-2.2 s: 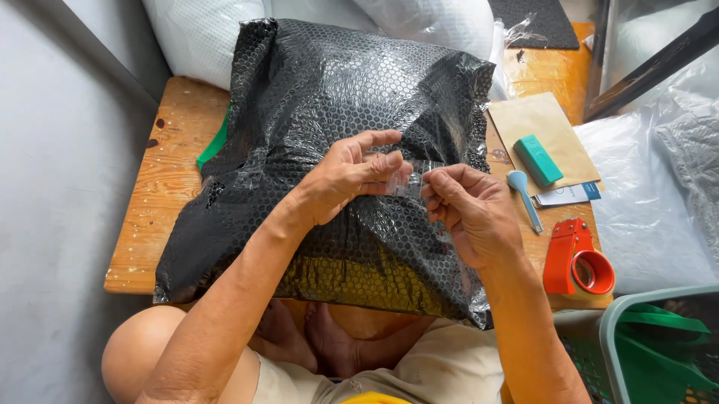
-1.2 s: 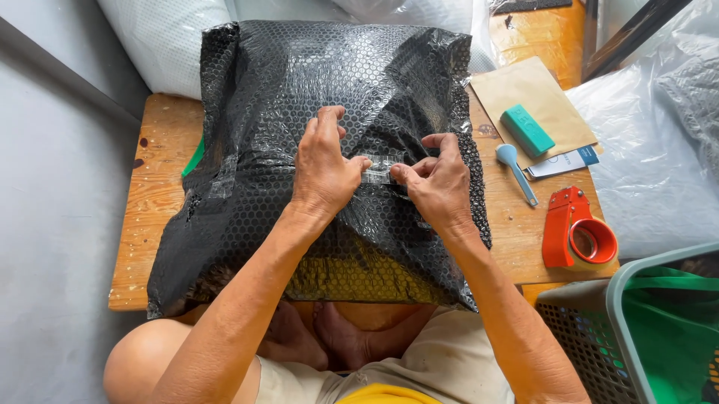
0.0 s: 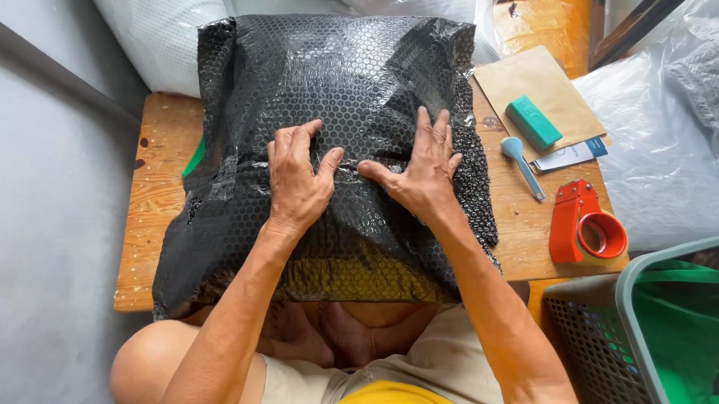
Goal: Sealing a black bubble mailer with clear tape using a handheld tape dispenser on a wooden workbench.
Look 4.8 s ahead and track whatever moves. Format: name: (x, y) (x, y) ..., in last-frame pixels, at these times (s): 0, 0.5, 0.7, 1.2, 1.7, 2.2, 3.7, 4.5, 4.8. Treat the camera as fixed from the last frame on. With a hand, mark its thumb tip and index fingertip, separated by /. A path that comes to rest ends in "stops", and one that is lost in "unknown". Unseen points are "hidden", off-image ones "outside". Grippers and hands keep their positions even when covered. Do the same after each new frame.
red tape dispenser: (584, 224) (584, 224) (584, 224) (584, 224) (584, 224) (584, 224) (584, 224) (587, 227) (573, 328)
left hand: (340, 149)/(320, 122) (363, 171)/(330, 123) (359, 175)/(328, 122) (356, 168)/(327, 122) (362, 168)/(328, 123) (350, 174)/(343, 130) (246, 195)/(207, 167) (317, 227)/(294, 178) (458, 299)/(475, 281)
right hand: (358, 168)/(424, 108) (351, 166)/(415, 99) (368, 160)/(427, 104) (392, 165)/(446, 115) (382, 187)/(432, 127) (418, 173)/(451, 133) (448, 167)/(453, 154) (563, 236)/(583, 249) (586, 350)/(569, 335)

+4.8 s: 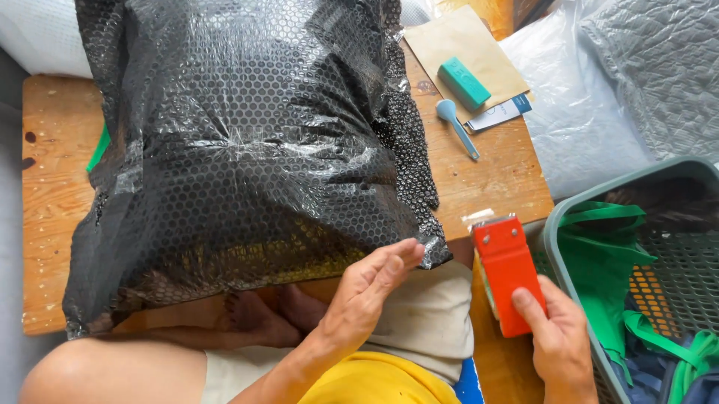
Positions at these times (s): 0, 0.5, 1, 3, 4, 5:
red tape dispenser: (508, 273) (428, 333) (408, 350) (489, 227) (502, 187) (502, 187)
piece of clear tape: hidden hidden hidden hidden (213, 220) (124, 282)
left hand: (396, 261)/(415, 242) (403, 280)/(401, 261) (386, 289)/(380, 272) (490, 383)/(516, 359) (181, 295)/(189, 194) (70, 340)/(66, 220)
right hand: (519, 291)/(506, 279) (431, 352)/(430, 336) (391, 384)/(418, 362) (455, 235)/(489, 234) (276, 206)/(268, 198) (230, 264)/(236, 261)

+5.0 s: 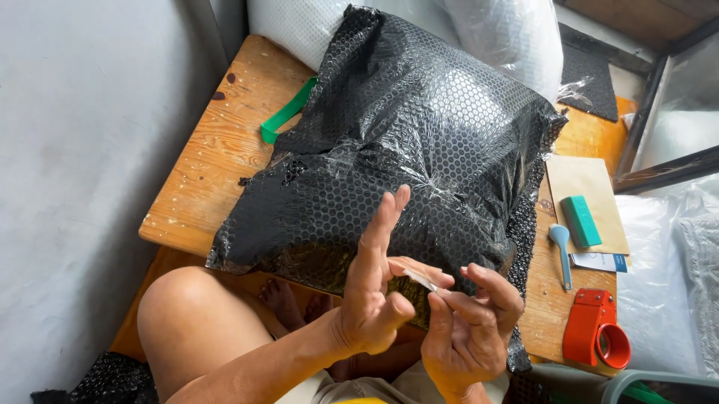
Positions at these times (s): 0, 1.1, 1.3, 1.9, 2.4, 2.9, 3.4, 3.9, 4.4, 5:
piece of clear tape: (422, 279) (399, 165) (390, 165) (396, 162) (403, 172) (373, 154) stops
left hand: (402, 312)/(391, 204) (406, 143)/(385, 127) (395, 155)/(384, 126) (390, 155)/(375, 106) (385, 164)/(379, 124) (368, 155)/(356, 131) (370, 168)/(364, 141) (377, 155)/(368, 128) (375, 166)/(365, 125) (359, 143)/(337, 108)
right hand: (439, 293)/(443, 293) (452, 186)/(423, 166) (447, 184)/(419, 166) (444, 182)/(416, 170) (466, 172)/(446, 169) (378, 204)/(395, 152) (368, 156)/(430, 85) (382, 170)/(436, 97) (400, 164)/(435, 111) (382, 156)/(430, 114)

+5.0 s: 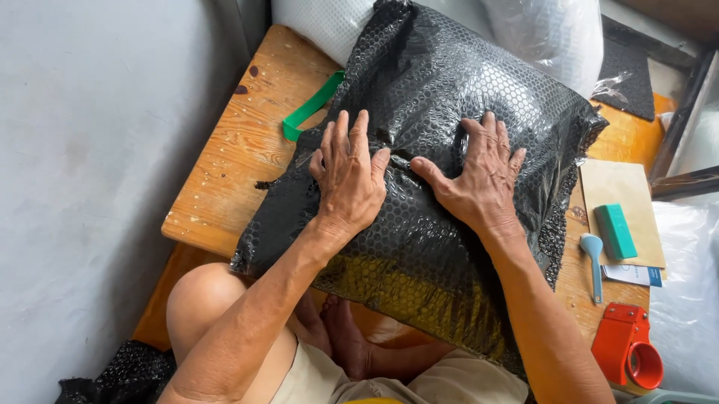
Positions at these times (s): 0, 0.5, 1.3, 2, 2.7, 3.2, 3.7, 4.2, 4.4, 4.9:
black bubble mailer package: (422, 182) (425, 186) (436, 187) stops
red tape dispenser: (626, 346) (626, 346) (626, 346) (630, 334) outside outside outside outside outside (660, 371)
piece of clear tape: hidden hidden hidden hidden hidden hidden (489, 396) outside outside outside
left hand: (386, 151)/(364, 113) (302, 137)/(305, 154) (455, 236)/(457, 174) (509, 285)/(489, 198) (556, 375)/(553, 364) (524, 398)/(499, 359) (499, 376)/(479, 340) outside/(537, 390) outside outside/(589, 375)
right hand: (411, 165)/(463, 122) (404, 177)/(461, 118) (573, 250)/(602, 229) (602, 323)/(625, 353) outside outside outside outside outside (622, 359)/(655, 383)

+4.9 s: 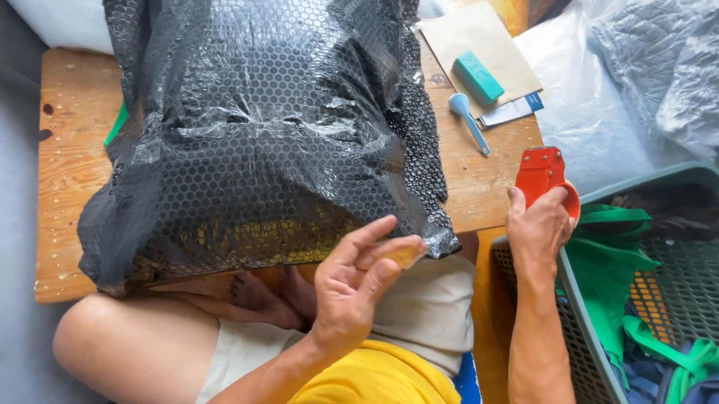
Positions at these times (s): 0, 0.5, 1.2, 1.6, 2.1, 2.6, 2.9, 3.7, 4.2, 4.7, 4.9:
black bubble mailer package: (267, 123) (267, 123) (267, 123) (267, 123) (252, 126) (269, 113) (264, 112) (232, 119) (263, 113) (243, 116) (251, 115)
red tape dispenser: (545, 183) (527, 173) stops
piece of clear tape: (402, 255) (316, 223) (230, 241) (160, 211) (88, 180) (64, 134) (69, 154) (113, 153) (121, 156) stops
left hand: (394, 266)/(393, 223) (269, 229)/(299, 196) (161, 294)/(173, 222) (116, 232)/(5, 183) (81, 153)/(112, 164) (130, 148)/(129, 135) (130, 145)/(138, 137) (83, 141)/(99, 148) (143, 156)/(139, 155) (133, 158)/(128, 154) (137, 159)/(132, 156)
right hand: (512, 190)/(546, 196) (420, 197)/(415, 187) (273, 243)/(275, 245) (185, 220)/(193, 222) (79, 164)/(106, 157) (41, 119)/(63, 111) (47, 151)/(67, 132) (105, 160)/(117, 138) (79, 134)/(78, 107) (88, 199)/(93, 150) (99, 209)/(115, 143)

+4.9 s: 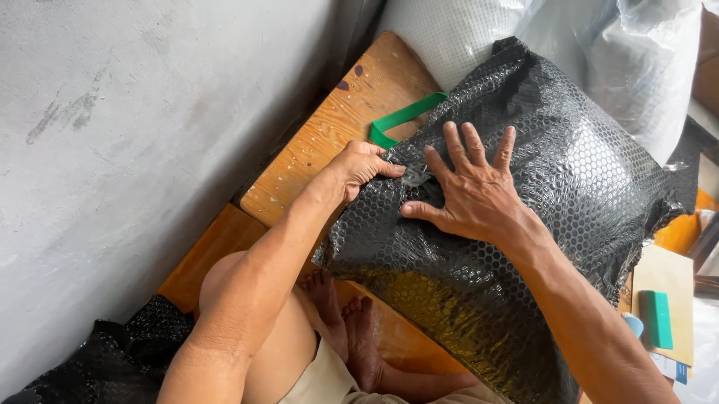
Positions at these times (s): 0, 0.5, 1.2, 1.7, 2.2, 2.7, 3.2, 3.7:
black bubble mailer package: (503, 211) (500, 211) (500, 214) (497, 214) (539, 227) (559, 253) (562, 266) (564, 264)
left hand: (398, 167)/(389, 157) (393, 162)/(387, 153) (397, 165)/(392, 156) (397, 165)/(395, 153) (430, 169)/(427, 127) (475, 230)/(456, 184) (479, 232)/(453, 183) (483, 236)/(455, 185)
right hand: (395, 212)/(423, 162) (392, 233)/(419, 181) (383, 216)/(412, 156) (388, 228)/(413, 172) (518, 278)/(578, 237) (574, 319)/(595, 298) (592, 328)/(605, 304) (589, 328)/(604, 301)

